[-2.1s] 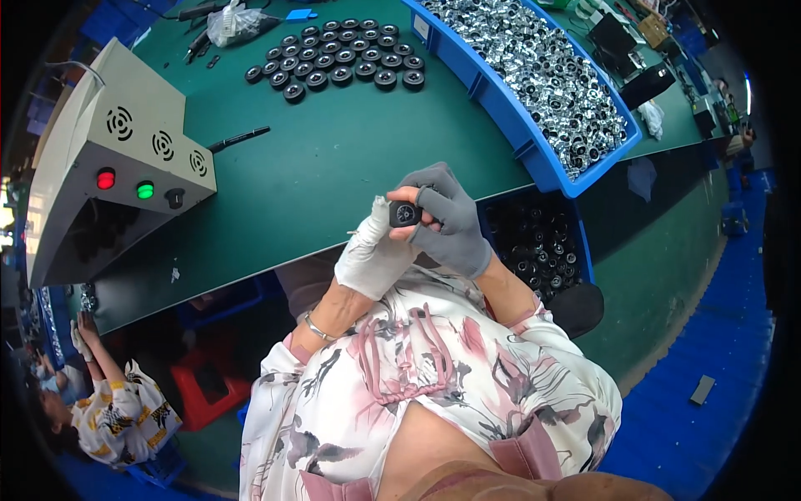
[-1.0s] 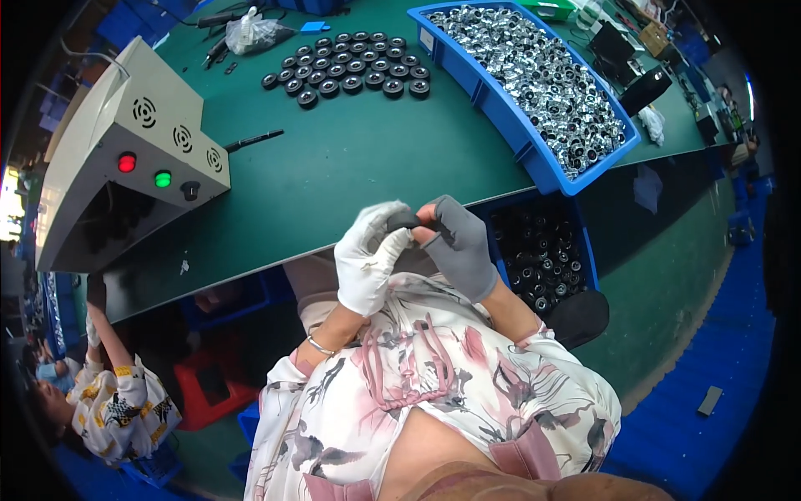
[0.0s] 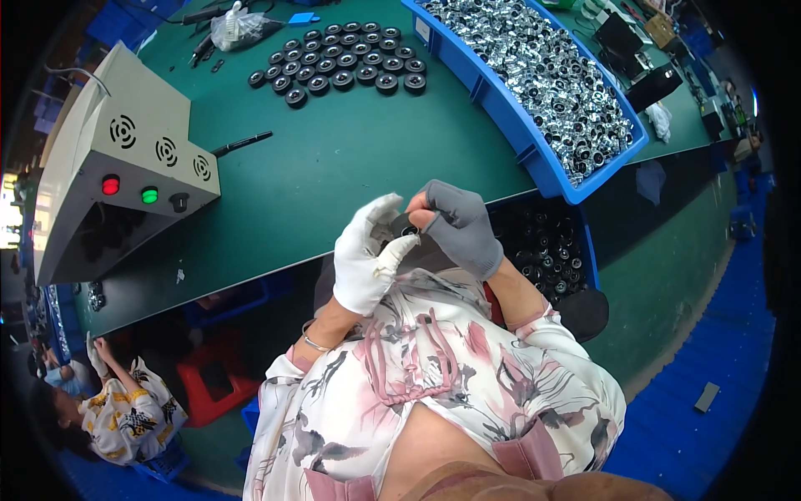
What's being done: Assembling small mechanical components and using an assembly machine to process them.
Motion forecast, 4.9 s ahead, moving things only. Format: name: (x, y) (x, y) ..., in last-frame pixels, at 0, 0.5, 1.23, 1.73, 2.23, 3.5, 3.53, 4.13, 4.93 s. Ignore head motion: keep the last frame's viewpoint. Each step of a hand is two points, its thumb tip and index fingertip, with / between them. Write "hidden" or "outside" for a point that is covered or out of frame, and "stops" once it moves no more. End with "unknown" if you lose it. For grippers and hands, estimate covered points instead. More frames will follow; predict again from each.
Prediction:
black toy wheel with chrome hub: (404, 227) (372, 196) (382, 163) hidden hidden (405, 53) stops
black rubber tire: hidden hidden hidden hidden hidden hidden hidden (256, 227) (349, 193)
chrome wheel hub: hidden hidden hidden hidden hidden hidden hidden (521, 52) (392, 178)
left hand: (413, 238)/(391, 195) (368, 203)/(380, 178) (375, 219)/(394, 207) (224, 256)/(228, 242) (146, 186)/(138, 173) (154, 173)/(150, 162) (152, 173)/(148, 163) (239, 235)/(250, 212) (325, 197)/(346, 177)
right hand: (413, 215)/(414, 216) (412, 215)/(406, 173) (382, 177)/(376, 148) (368, 99)/(364, 80) (370, 79)/(373, 64) (530, 54)/(532, 53) (527, 54)/(528, 51) (520, 61)/(518, 49) (400, 188)/(387, 165)

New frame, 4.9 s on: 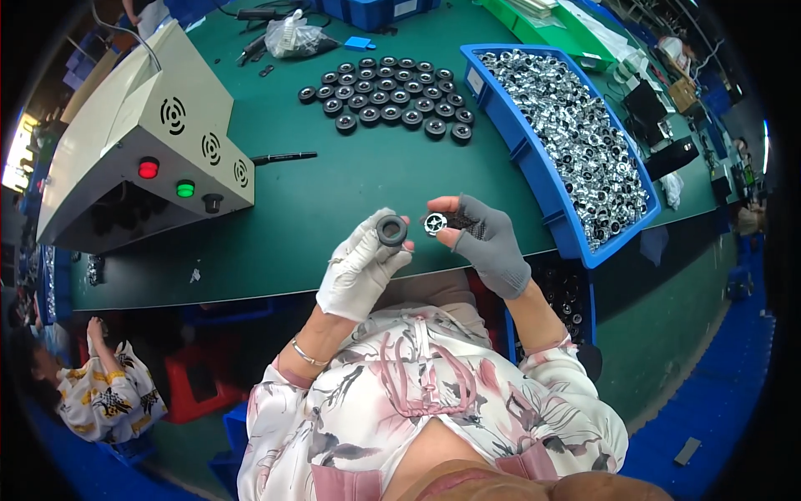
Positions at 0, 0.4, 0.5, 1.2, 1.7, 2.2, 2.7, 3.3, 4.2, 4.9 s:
black rubber tire: (392, 230) (364, 219) (356, 219) (361, 219) (369, 211) (397, 213) (400, 216) (388, 216) (398, 206) (391, 209)
chrome wheel hub: (436, 224) (404, 208) (394, 203) (403, 214) (404, 210) (400, 212) (402, 223) (388, 219) (397, 209) (393, 212)
left hand: (370, 231)/(389, 214) (342, 221)/(368, 200) (349, 223)/(357, 195) (370, 233)/(338, 187) (374, 224)/(351, 187) (379, 213)/(395, 204) (398, 227)/(397, 210) (402, 226)/(378, 211) (400, 215)/(389, 199) (398, 219)/(387, 200)
right hand: (442, 235)/(431, 210) (412, 215)/(402, 195) (402, 209)/(392, 190) (410, 215)/(400, 206) (412, 218)/(401, 198) (405, 228)/(398, 202) (407, 236)/(407, 205) (397, 226)/(400, 212) (410, 217)/(401, 187) (411, 211)/(397, 194)

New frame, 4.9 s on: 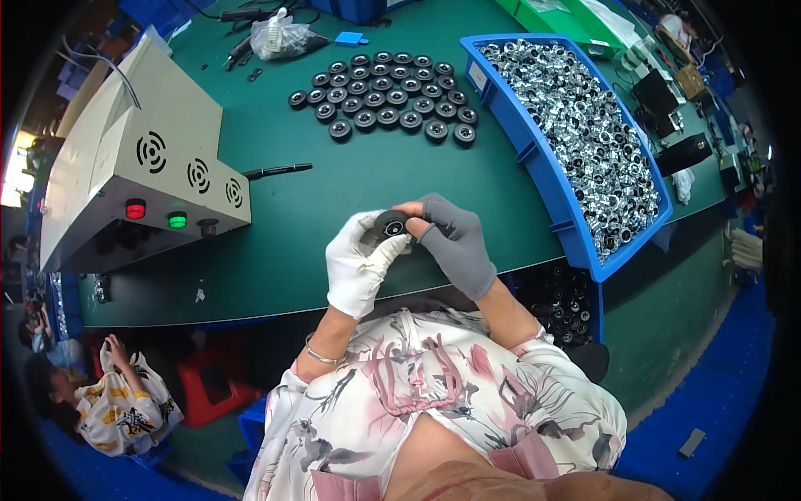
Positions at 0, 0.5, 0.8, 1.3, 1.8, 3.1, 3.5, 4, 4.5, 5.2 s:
black rubber tire: (392, 225) (389, 226) (385, 227) (385, 223) (390, 224) (410, 234) (415, 231) (414, 230) (448, 200) (413, 144)
chrome wheel hub: (394, 228) (389, 230) (385, 231) (386, 226) (391, 228) (407, 234) (415, 231) (414, 231) (445, 201) hidden
left hand: (400, 235)/(387, 215) (392, 229)/(387, 213) (389, 230)/(378, 212) (392, 229)/(384, 210) (398, 233)/(386, 207) (394, 229)/(396, 215) (397, 237)/(392, 214) (401, 235)/(394, 213) (412, 235)/(421, 220) (171, 230)/(160, 223)
right hand: (412, 227)/(397, 209) (410, 230)/(395, 213) (408, 234)/(398, 214) (409, 228)/(397, 210) (410, 229)/(399, 211) (407, 252)/(407, 208) (413, 255)/(404, 210) (431, 238)/(421, 219) (447, 215)/(446, 176) (410, 155)/(414, 140)

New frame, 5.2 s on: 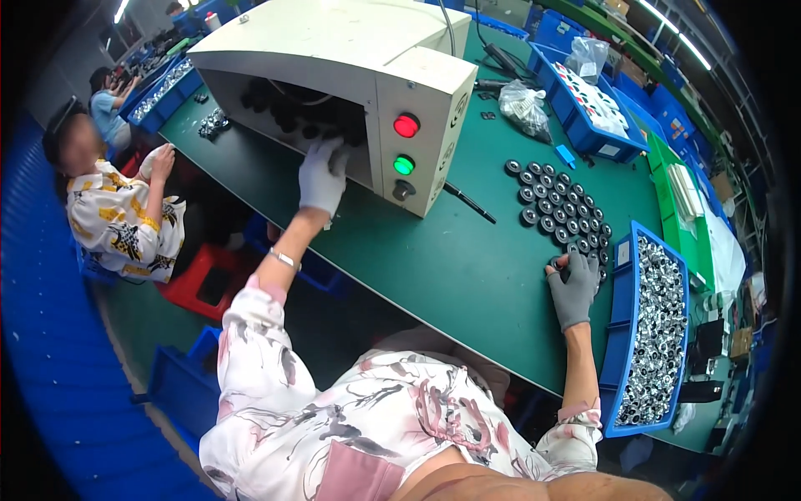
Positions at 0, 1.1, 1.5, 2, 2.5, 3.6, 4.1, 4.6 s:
chrome wheel hub: hidden hidden hidden hidden hidden (664, 323) (563, 341) (554, 331)
left hand: (345, 154)/(341, 140) (348, 165)/(348, 160) (338, 168)/(339, 164) (335, 162)/(340, 151) (313, 167)/(303, 159) (520, 320)/(526, 318) (527, 309)/(534, 316) (524, 300)/(535, 312)
right hand: (552, 271)/(563, 264) (553, 486)/(557, 471) outside/(571, 492) outside (566, 432)/(570, 419) (660, 324)/(662, 313) (557, 350)/(564, 333) (550, 339)/(554, 324)

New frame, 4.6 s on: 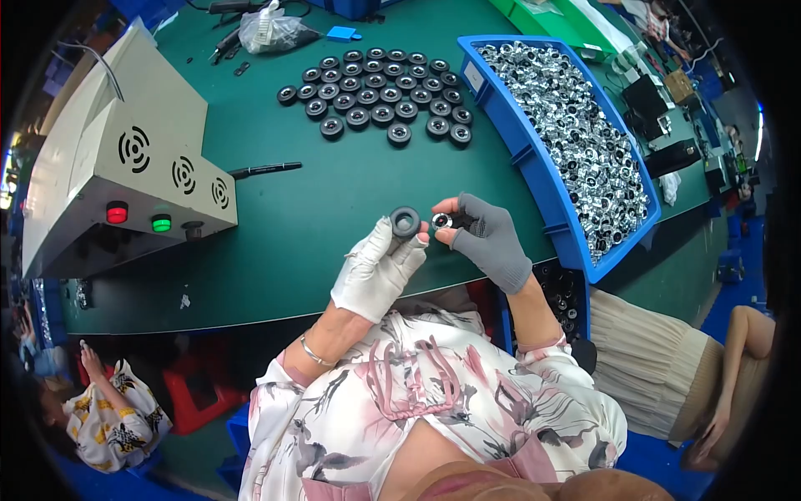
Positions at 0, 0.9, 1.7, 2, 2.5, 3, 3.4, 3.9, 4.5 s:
black rubber tire: (404, 223) (398, 224) (393, 223) (386, 222) (389, 227) (379, 224) (384, 228) (386, 226) (396, 232)
chrome wheel hub: (442, 222) (445, 219) (437, 223) (436, 224) (435, 224) (428, 226) (418, 225) (419, 229) (421, 240)
left hand: (378, 221)/(405, 219) (408, 242)/(364, 186) (404, 244)/(362, 190) (396, 242)/(357, 190) (401, 248)/(361, 195) (355, 225)/(381, 219) (360, 225)/(385, 224) (351, 222)/(385, 222) (403, 239)/(392, 222)

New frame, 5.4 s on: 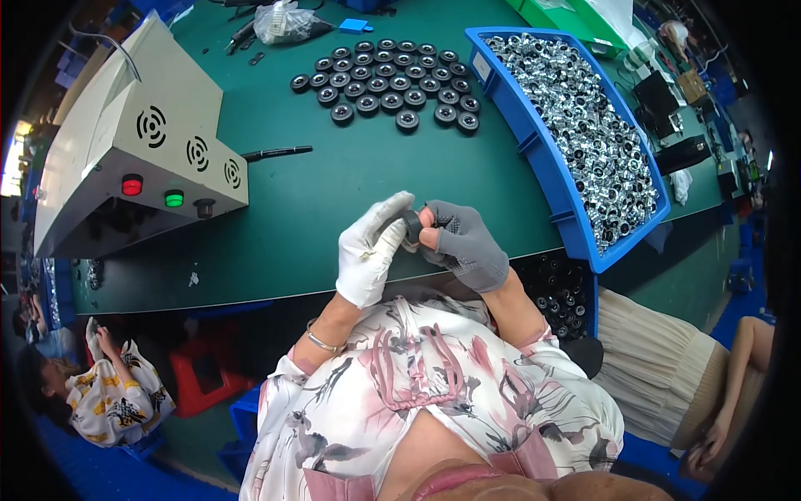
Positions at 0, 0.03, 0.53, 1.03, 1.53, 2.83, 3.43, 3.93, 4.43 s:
black rubber tire: (408, 227) (409, 227) (379, 212) (411, 225) (400, 223) (387, 217) (374, 225) (400, 212) (404, 209)
left hand: (404, 225)/(408, 204) (405, 226)/(410, 203) (387, 217)/(383, 202) (403, 247)/(397, 218) (393, 234)/(394, 219) (391, 238)/(378, 218) (388, 239)/(372, 202) (399, 227)/(391, 202) (415, 217)/(405, 207)
right hand: (423, 233)/(423, 234) (424, 233)/(424, 234) (419, 217)/(411, 225) (423, 214)/(425, 230) (407, 236)/(413, 236) (406, 213)/(399, 226) (409, 230)/(402, 210) (427, 226)/(415, 198) (422, 229)/(421, 204)

